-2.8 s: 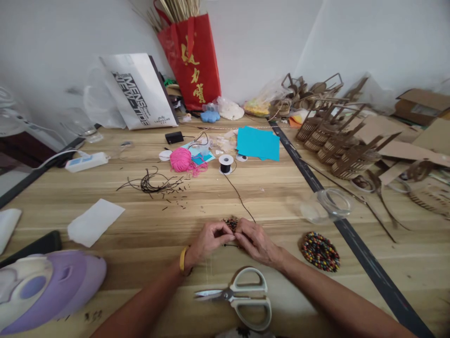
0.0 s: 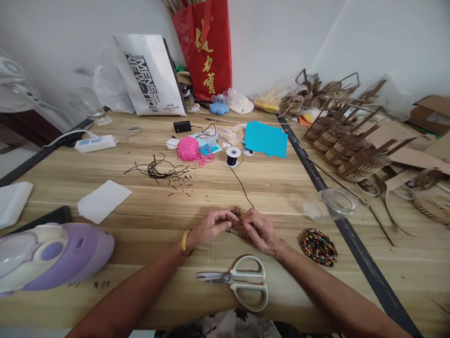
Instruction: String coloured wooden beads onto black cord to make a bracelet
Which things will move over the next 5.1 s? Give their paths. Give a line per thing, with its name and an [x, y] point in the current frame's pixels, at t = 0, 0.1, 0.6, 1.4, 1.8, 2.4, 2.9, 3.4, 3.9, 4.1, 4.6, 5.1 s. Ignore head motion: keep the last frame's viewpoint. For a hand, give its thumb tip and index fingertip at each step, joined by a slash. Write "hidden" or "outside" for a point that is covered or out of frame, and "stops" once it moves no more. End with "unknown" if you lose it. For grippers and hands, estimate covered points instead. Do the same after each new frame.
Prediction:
black cord strung with beads: [234, 233] [234, 233] [235, 234] [232, 233] [237, 239] [242, 241] [241, 241] stops
right hand: [247, 227]/[243, 230] [246, 227]/[243, 230] [241, 229]/[240, 232] [239, 237]/[232, 233] [246, 241]/[250, 246] [246, 222]/[245, 223] [246, 223]/[245, 227] [243, 225]/[243, 225] [240, 225]/[238, 225] stops

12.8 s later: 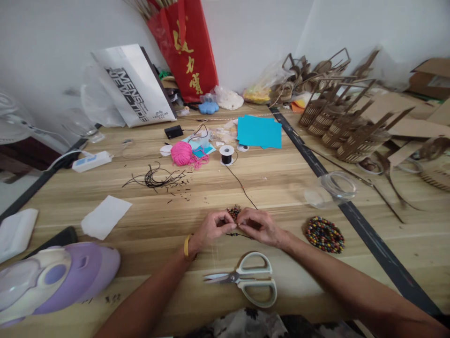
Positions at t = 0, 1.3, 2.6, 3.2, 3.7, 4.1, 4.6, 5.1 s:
black cord strung with beads: [238, 235] [239, 235] [234, 237] [232, 236] [235, 245] [244, 241] [244, 240] [247, 244]
left hand: [237, 227]/[232, 229] [239, 228]/[236, 229] [235, 225]/[238, 225] [235, 226]/[233, 228] [235, 226]/[233, 228] [235, 228]/[233, 229] [236, 232]/[236, 234] [235, 227]/[239, 219]
right hand: [240, 227]/[238, 227] [241, 227]/[237, 227] [242, 229]/[238, 229] [235, 239]/[232, 236] [237, 249]/[238, 248] [244, 210]/[241, 212] [239, 212]/[229, 199] [239, 221]/[227, 201]

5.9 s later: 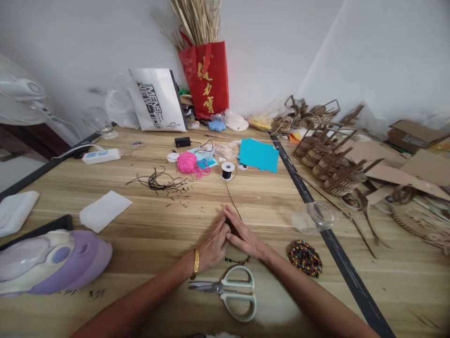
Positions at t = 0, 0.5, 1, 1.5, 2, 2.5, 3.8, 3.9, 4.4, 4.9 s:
black cord strung with beads: [236, 261] [235, 252] stops
left hand: [231, 237]/[234, 236] [222, 222]/[221, 226] [220, 219]/[218, 223] [221, 219]/[218, 223] [222, 218]/[218, 223] [222, 218]/[218, 223] [221, 221]/[218, 223] [221, 221]/[219, 223] [221, 225]/[221, 227] [221, 227]/[224, 229]
right hand: [227, 236]/[224, 211] [233, 217]/[226, 205] [232, 199]/[235, 200] [240, 215]/[241, 217] [249, 232]/[249, 234] [254, 239]/[246, 239] [233, 218]/[229, 216] [233, 221]/[229, 215] [233, 232]/[229, 224] [230, 229]/[225, 222]

